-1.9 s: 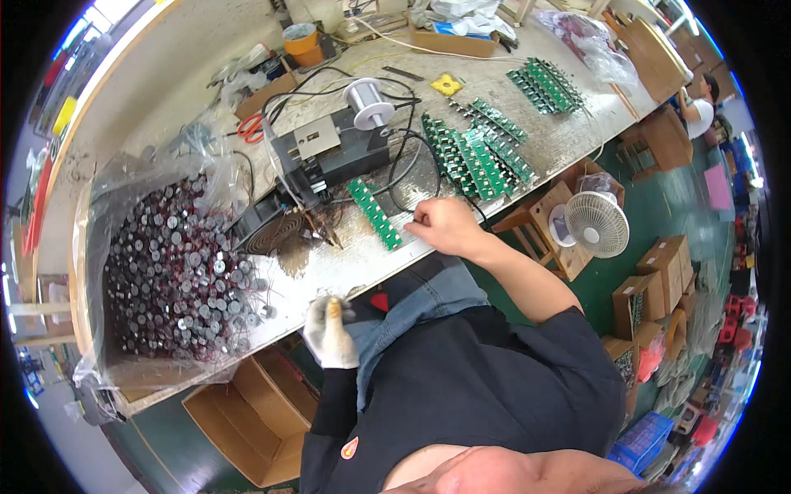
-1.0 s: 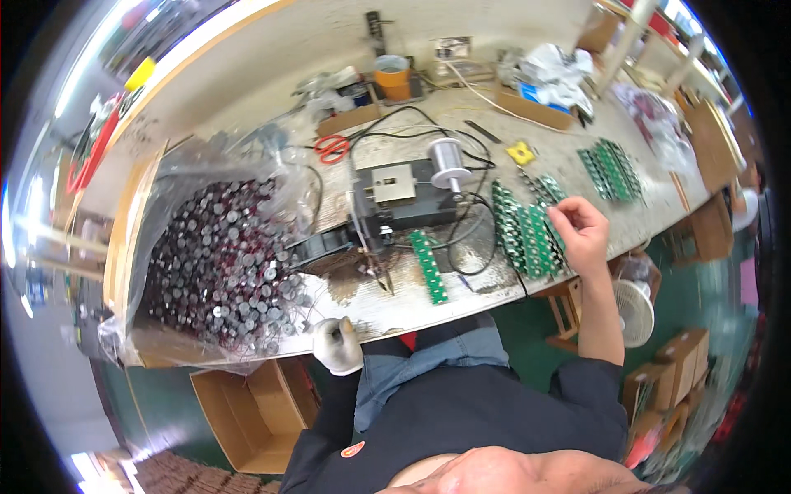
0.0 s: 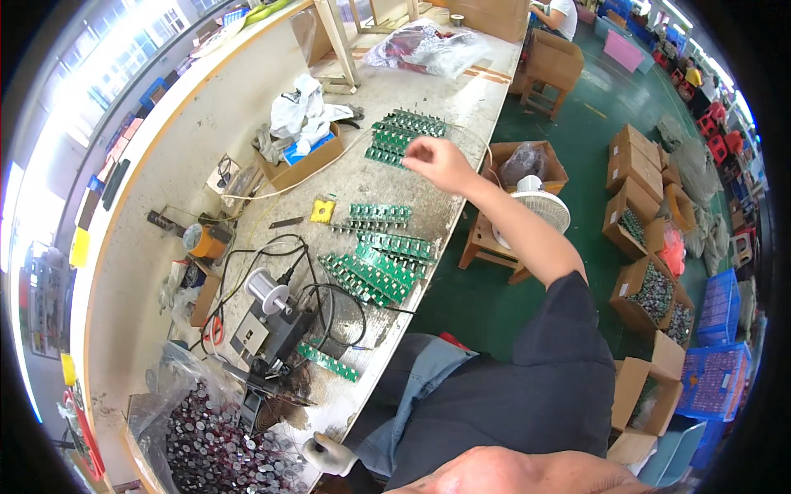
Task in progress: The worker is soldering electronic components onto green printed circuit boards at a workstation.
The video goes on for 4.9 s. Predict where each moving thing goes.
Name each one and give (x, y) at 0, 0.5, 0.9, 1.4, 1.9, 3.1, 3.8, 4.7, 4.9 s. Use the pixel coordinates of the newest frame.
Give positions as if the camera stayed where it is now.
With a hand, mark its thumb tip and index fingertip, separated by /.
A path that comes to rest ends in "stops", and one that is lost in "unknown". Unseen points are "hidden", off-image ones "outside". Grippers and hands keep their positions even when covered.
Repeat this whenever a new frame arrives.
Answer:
pliers with black and yellow handles: (350, 120) (350, 120) (352, 121) (379, 77) (322, 286) (291, 385) (290, 382) (273, 423) (264, 434)
left hand: (313, 435)/(316, 441) (319, 439)/(322, 446) (325, 439)/(325, 445) (322, 433)/(325, 440) (325, 422)/(323, 429) (332, 425)/(327, 433) stops
right hand: (403, 164)/(407, 158) (350, 129)/(351, 129) (348, 112)/(353, 110) (376, 63)/(379, 70) (353, 247)/(351, 230) (330, 353)/(312, 342) (325, 353)/(313, 341) (313, 370)/(323, 341) (301, 372)/(311, 343)

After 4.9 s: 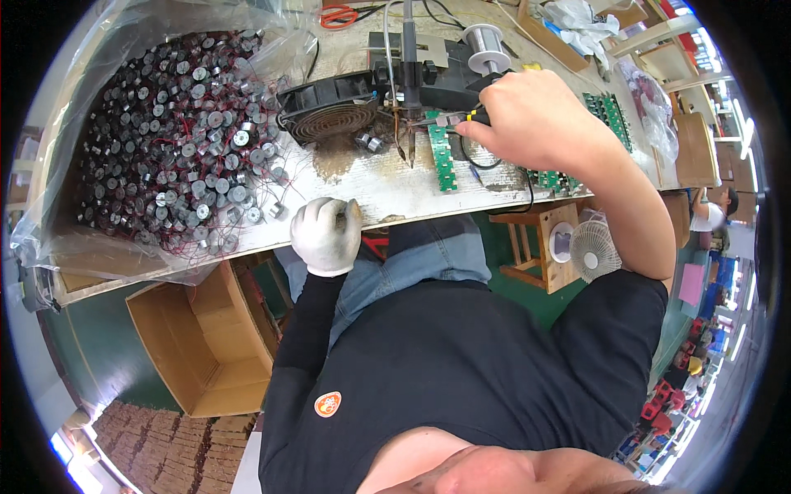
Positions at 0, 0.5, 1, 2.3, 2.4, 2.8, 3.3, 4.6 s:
pliers with black and yellow handles: (462, 119) (464, 125) (456, 127) (478, 128) (480, 128) (464, 124) (454, 128) (492, 119)
left hand: (353, 205)/(342, 206) (352, 208)/(343, 209) (347, 208)/(340, 203) (349, 203)/(339, 194) (346, 202)/(339, 194) (341, 207)/(338, 201) (341, 207)/(337, 202) (330, 209)/(322, 197)
right hand: (472, 128)/(512, 126) (465, 137)/(460, 120) (459, 141)/(453, 123) (461, 139)/(493, 128) (488, 146)/(510, 128) (465, 141)/(466, 118) (455, 143)/(452, 122) (470, 124)/(476, 114)

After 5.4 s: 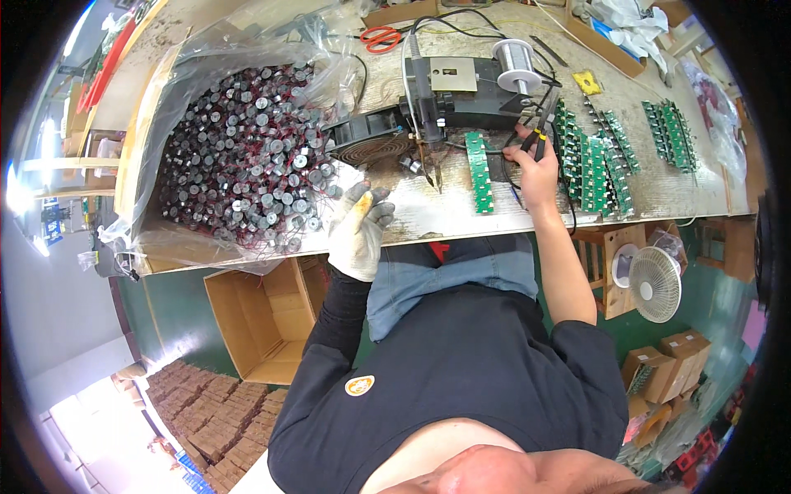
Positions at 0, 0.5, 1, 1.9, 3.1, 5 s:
pliers with black and yellow handles: (538, 136) (527, 180) (524, 178) (517, 180) stops
left hand: (360, 199)/(364, 184) (369, 203)/(367, 190) (353, 198)/(372, 193) (409, 189)/(400, 175) (439, 161)/(418, 136) (412, 160)/(412, 141)
right hand: (513, 146)/(521, 130) (522, 189)/(538, 166) (520, 185)/(533, 163) (514, 185)/(529, 166) stops

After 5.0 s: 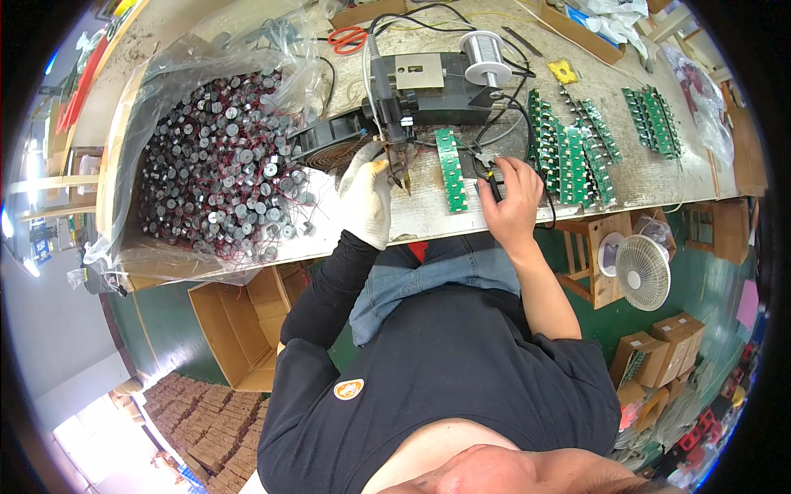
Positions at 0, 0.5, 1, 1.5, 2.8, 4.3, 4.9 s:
pliers with black and yellow handles: (488, 177) (489, 177) hidden hidden (502, 167) hidden (500, 165)
left hand: (381, 162)/(382, 143) (387, 165)/(386, 141) (389, 165)/(384, 142) (387, 163)/(386, 141) (323, 212)/(323, 200) (357, 204)/(349, 210) (357, 206)/(348, 230)

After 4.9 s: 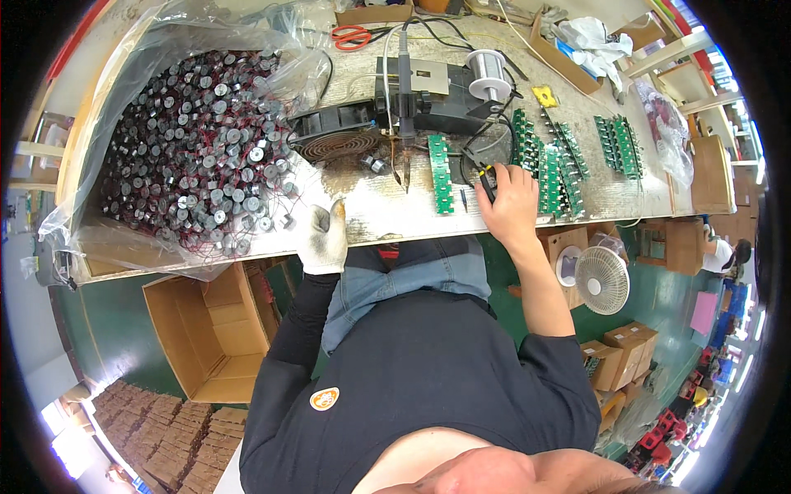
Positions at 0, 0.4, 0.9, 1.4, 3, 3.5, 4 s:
left hand: (341, 204)/(328, 228) (341, 205)/(329, 228) (345, 208)/(331, 231) (349, 209)/(333, 230) (355, 209)/(339, 227) (356, 210)/(341, 228) (348, 209)/(334, 228)
right hand: (482, 188)/(498, 169) (424, 160)/(420, 149) (414, 160)/(417, 136) (416, 151)/(424, 119) (420, 144)/(438, 112) (447, 140)/(472, 109) (491, 201)/(508, 166)

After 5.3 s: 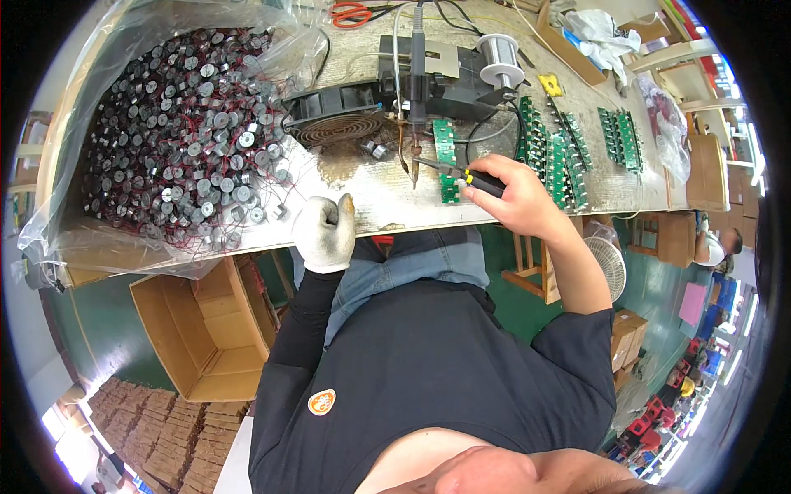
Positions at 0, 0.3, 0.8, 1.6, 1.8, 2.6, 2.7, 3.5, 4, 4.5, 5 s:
pliers with black and yellow handles: (470, 178) (467, 182) (451, 218) (454, 210) (454, 209) (486, 216) (540, 209) (579, 121) (585, 122) (597, 117) (590, 121)
metal soldering iron tip sleeve: (415, 173) (416, 185) (405, 203) (404, 200) (403, 199) (440, 203) (509, 183) (576, 94) (585, 94) (601, 88) (588, 101)
left hand: (348, 199)/(334, 219) (347, 198)/(334, 218) (282, 198)/(280, 217) (290, 192)/(284, 209) (308, 192)/(296, 207) (276, 205)/(268, 217) (279, 199)/(271, 213) (256, 203)/(248, 209) (253, 203)/(245, 209) (260, 201)/(253, 215) (263, 201)/(254, 213)
right hand: (470, 194)/(473, 174) (472, 198)/(476, 177) (450, 233)/(462, 211) (433, 226)/(449, 206) (447, 218)/(461, 201) (482, 236)/(496, 215) (531, 224)/(546, 207) (582, 112)/(573, 129) (590, 115)/(578, 128) (603, 114)/(587, 124) (588, 114)/(588, 137)

